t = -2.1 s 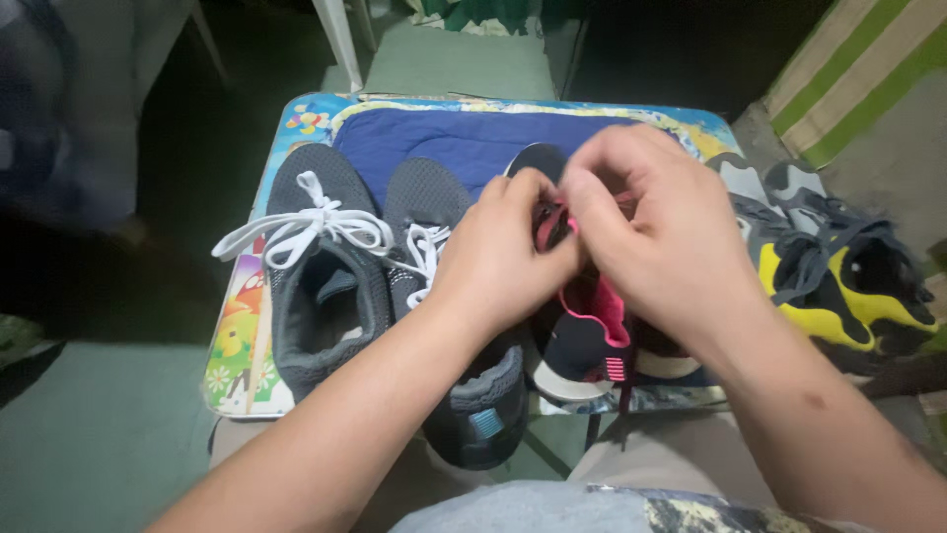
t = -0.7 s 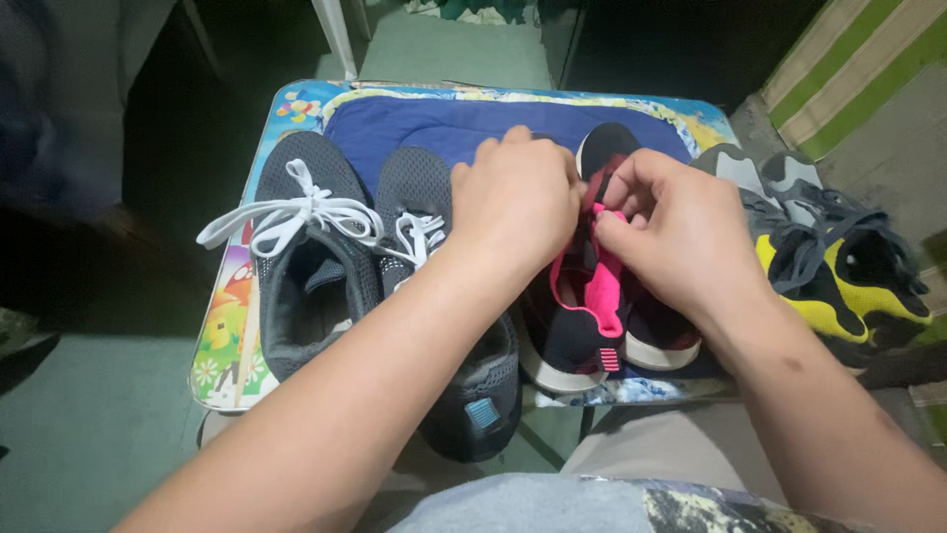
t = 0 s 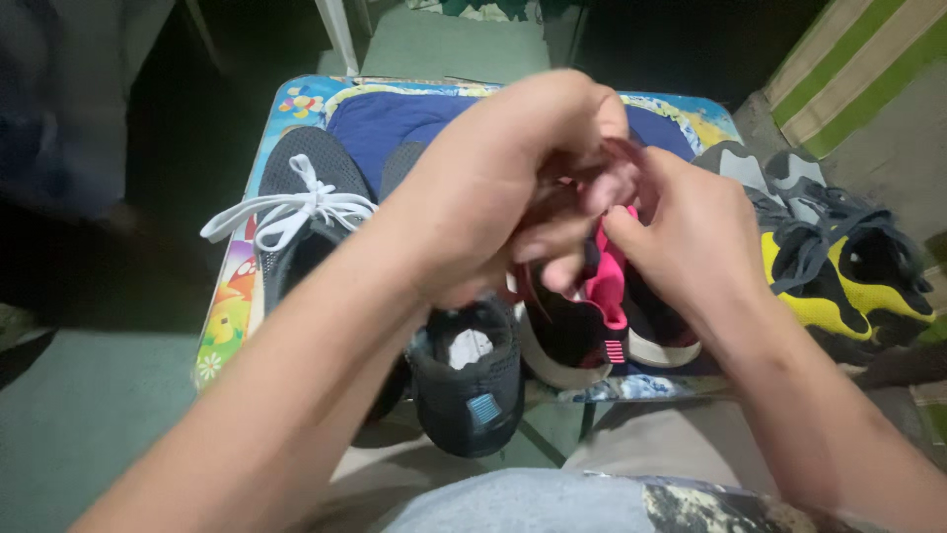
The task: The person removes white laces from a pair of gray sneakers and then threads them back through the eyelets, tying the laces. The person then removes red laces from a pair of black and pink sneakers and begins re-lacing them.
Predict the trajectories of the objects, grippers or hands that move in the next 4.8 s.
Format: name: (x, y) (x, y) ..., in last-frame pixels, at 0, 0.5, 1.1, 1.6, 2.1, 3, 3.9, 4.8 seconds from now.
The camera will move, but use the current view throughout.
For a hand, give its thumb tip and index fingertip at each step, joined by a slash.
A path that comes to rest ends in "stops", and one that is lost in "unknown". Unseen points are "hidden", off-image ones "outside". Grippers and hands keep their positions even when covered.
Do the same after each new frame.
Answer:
black and pink sneaker: (577, 296) (585, 298) (581, 274) (580, 266) (578, 267) (573, 283) (566, 287) (557, 173)
dark red shoelace: (610, 154) (595, 320) (604, 179) (582, 190) (568, 184) (569, 209) (558, 283) (523, 363)
left hand: (584, 149)/(577, 195) (587, 244)/(572, 194) (559, 245)/(565, 173) (549, 249)/(551, 202) (544, 246)/(544, 192) (579, 207)/(599, 198) (569, 217)/(532, 220) (572, 193)/(581, 220)
right hand: (611, 209)/(621, 182) (602, 223)/(601, 202) (611, 206)/(630, 173) (613, 211)/(620, 190) (614, 210)/(620, 196) (606, 208)/(618, 198) (577, 257)/(556, 199) (546, 314)/(524, 316)

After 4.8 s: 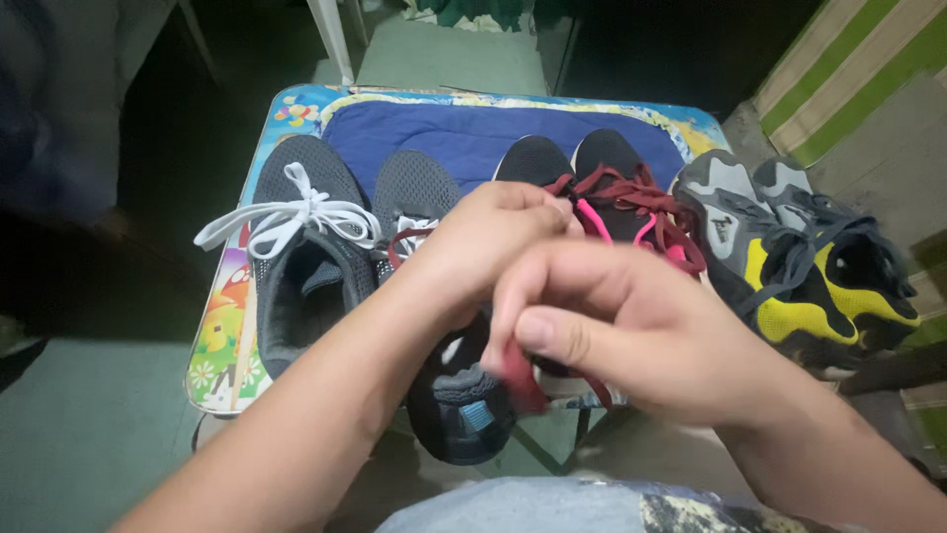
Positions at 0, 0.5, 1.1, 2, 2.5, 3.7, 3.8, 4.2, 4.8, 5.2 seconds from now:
black and pink sneaker: (555, 185) (562, 277) (575, 289) (557, 271) (554, 272) (560, 276) (561, 278) (570, 327) (566, 284) (567, 329)
dark red shoelace: (521, 370) (514, 259) (547, 205) (547, 205) (547, 205) (578, 195) (565, 197) (516, 400) (611, 153) (509, 414)
left hand: (569, 205)/(578, 230) (522, 137)/(533, 188) (586, 253)/(542, 243) (498, 221)/(469, 218) (503, 223)/(474, 239) (529, 234)/(526, 206) (539, 216)/(537, 203) (627, 155)/(637, 136) (560, 212)/(550, 202) (638, 142)/(625, 144)
right hand: (544, 322)/(523, 324) (560, 254)/(600, 203) (582, 230)/(590, 210) (625, 223)/(621, 204) (615, 218)/(598, 190) (626, 167)/(620, 180) (614, 201)/(625, 174) (560, 231)/(568, 202) (754, 77)/(708, 91) (566, 217)/(553, 203)

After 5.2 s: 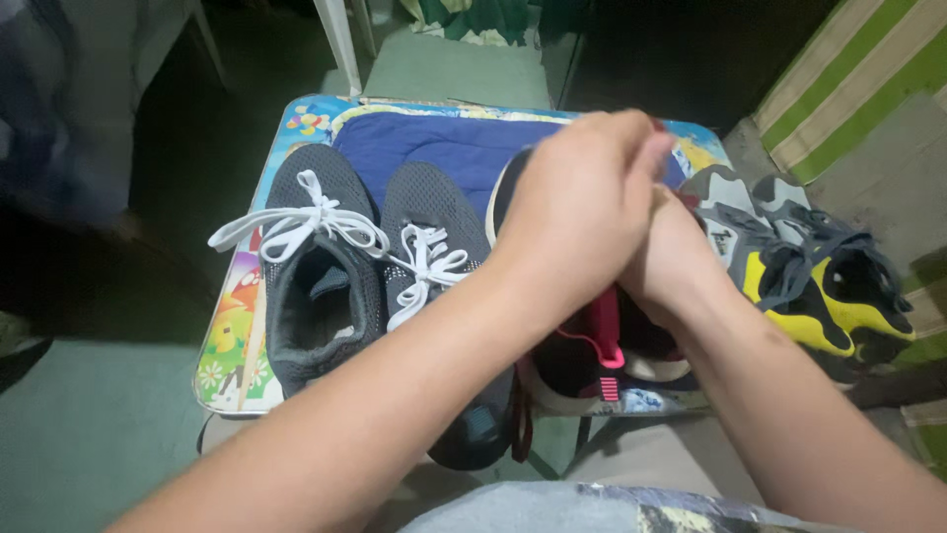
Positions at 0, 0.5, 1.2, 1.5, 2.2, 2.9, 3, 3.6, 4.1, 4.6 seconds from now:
black and pink sneaker: (577, 329) (584, 287) (585, 279) (586, 294) (577, 243) (555, 221) (582, 284) (586, 283) (595, 284) (569, 278)
dark red shoelace: (521, 407) (826, 125) (532, 388) (528, 412) (526, 437) (611, 280) (544, 286) (581, 264) (569, 146) (556, 193)
left hand: (650, 144)/(638, 147) (556, 247)/(555, 199) (547, 225)/(555, 211) (560, 267)/(552, 240) (575, 296)/(567, 252) (569, 286)/(555, 262) (563, 295)/(554, 278) (565, 286)/(551, 262) (567, 280)/(563, 255) (603, 263)/(564, 270)
right hand: (578, 218)/(565, 204) (905, 53)/(863, 60) (570, 207)/(576, 202) (568, 221)/(560, 208) (559, 167)/(576, 186) (621, 231)/(635, 306) (584, 221)/(592, 258) (579, 240)/(551, 210) (587, 163)/(568, 177) (667, 201)/(634, 249)

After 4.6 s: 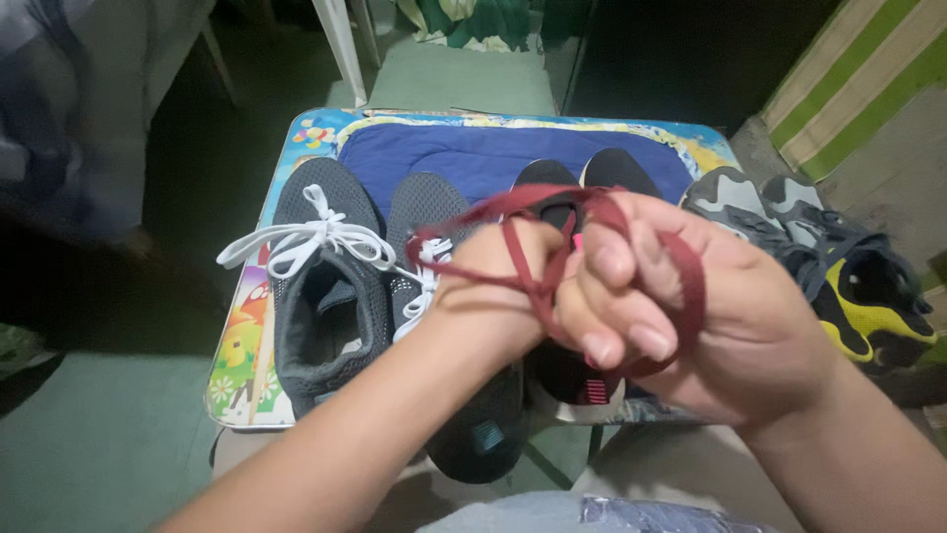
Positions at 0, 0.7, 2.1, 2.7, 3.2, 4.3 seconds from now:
black and pink sneaker: (562, 296) (571, 359) (552, 302) stops
dark red shoelace: (540, 222) (592, 293) (533, 330) (577, 203) (578, 55) (695, 156)
left hand: (595, 281)/(558, 288) (600, 177)/(581, 220) (607, 266)/(620, 264) (533, 205)/(558, 219) (358, 35)/(379, 60) (512, 169)/(505, 194)
right hand: (650, 229)/(621, 275) (541, 249)/(530, 235) (602, 262)/(648, 345) (660, 237)/(616, 232) (746, 113)/(732, 83) (808, 39)/(786, 35)

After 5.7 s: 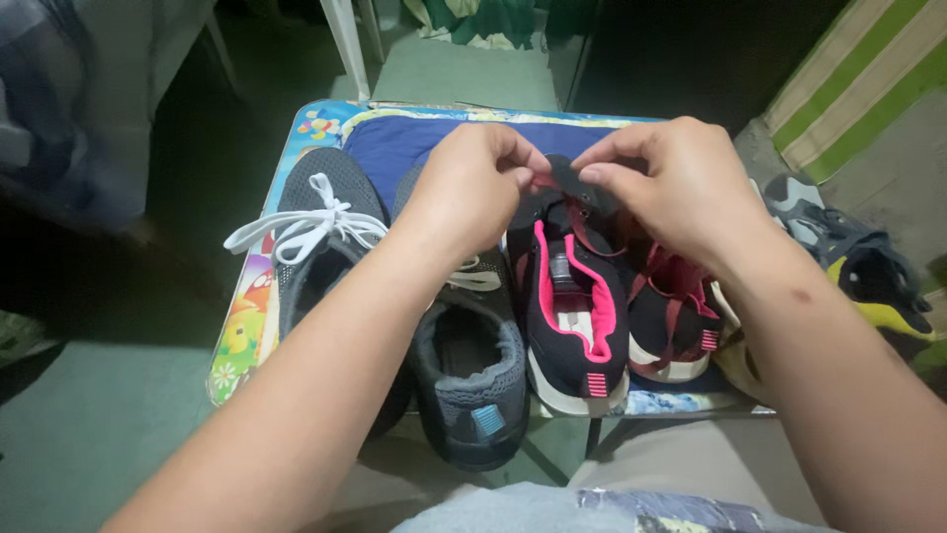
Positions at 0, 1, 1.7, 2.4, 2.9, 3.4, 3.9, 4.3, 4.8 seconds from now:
dark red shoelace: (673, 303) (675, 290) (670, 277) (669, 304) (672, 306) (671, 308) (553, 219) (548, 221) (542, 210)
left hand: (540, 172)/(544, 169) (578, 209)/(547, 192) (581, 209)/(564, 203) (580, 208)/(560, 191) (555, 199)/(538, 192) (537, 226)/(528, 214) (529, 218)/(522, 187) (529, 207)/(523, 192) (521, 207)/(524, 192)
right hand: (582, 175)/(578, 159) (614, 196)/(612, 182) (599, 196)/(601, 194) (599, 191)/(583, 182) (575, 216)/(561, 185) (570, 216)/(571, 202) (571, 225)/(571, 217) (563, 223)/(566, 215) (560, 216)/(565, 203)

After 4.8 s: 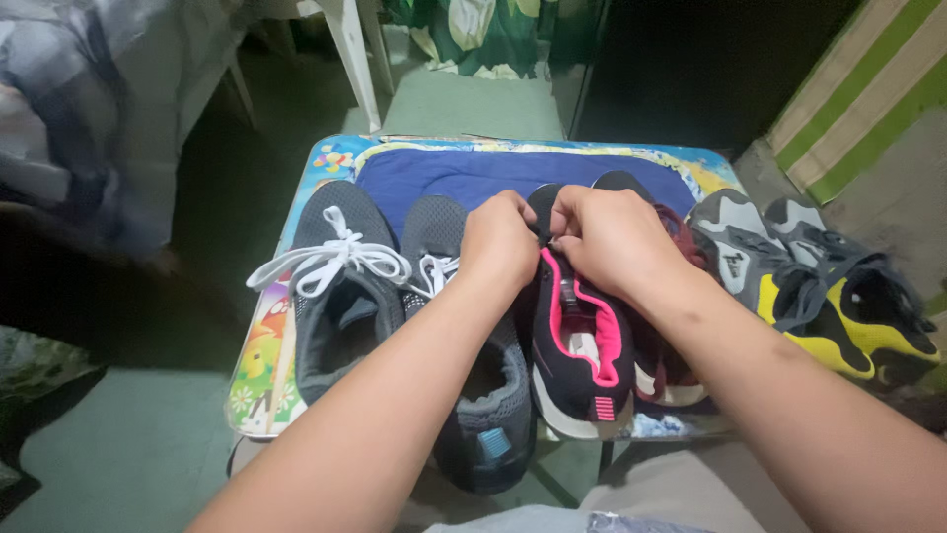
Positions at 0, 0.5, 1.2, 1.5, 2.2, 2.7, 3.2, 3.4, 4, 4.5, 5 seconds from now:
dark red shoelace: (542, 237) (547, 232) (517, 205) (558, 226) (593, 251) (578, 218) (625, 206) (611, 240) (587, 224) (594, 208) (598, 214)
left hand: (522, 233)/(524, 219) (528, 237)/(532, 221) (454, 130)/(462, 97) (531, 169)/(534, 148) (567, 263)/(589, 243) (569, 203)/(570, 193) (495, 158)/(512, 203) (553, 159)/(539, 154) (498, 148)/(504, 171) (550, 157)/(544, 197) (520, 138)/(529, 144)
right hand: (559, 242)/(563, 230) (561, 241)/(556, 224) (577, 280)/(585, 244) (571, 265)/(577, 206) (594, 259)/(596, 219) (606, 199)/(633, 250) (744, 187)/(750, 231) (679, 213)/(686, 231) (661, 216)/(666, 229) (643, 212)/(647, 216) (685, 216)/(697, 219)

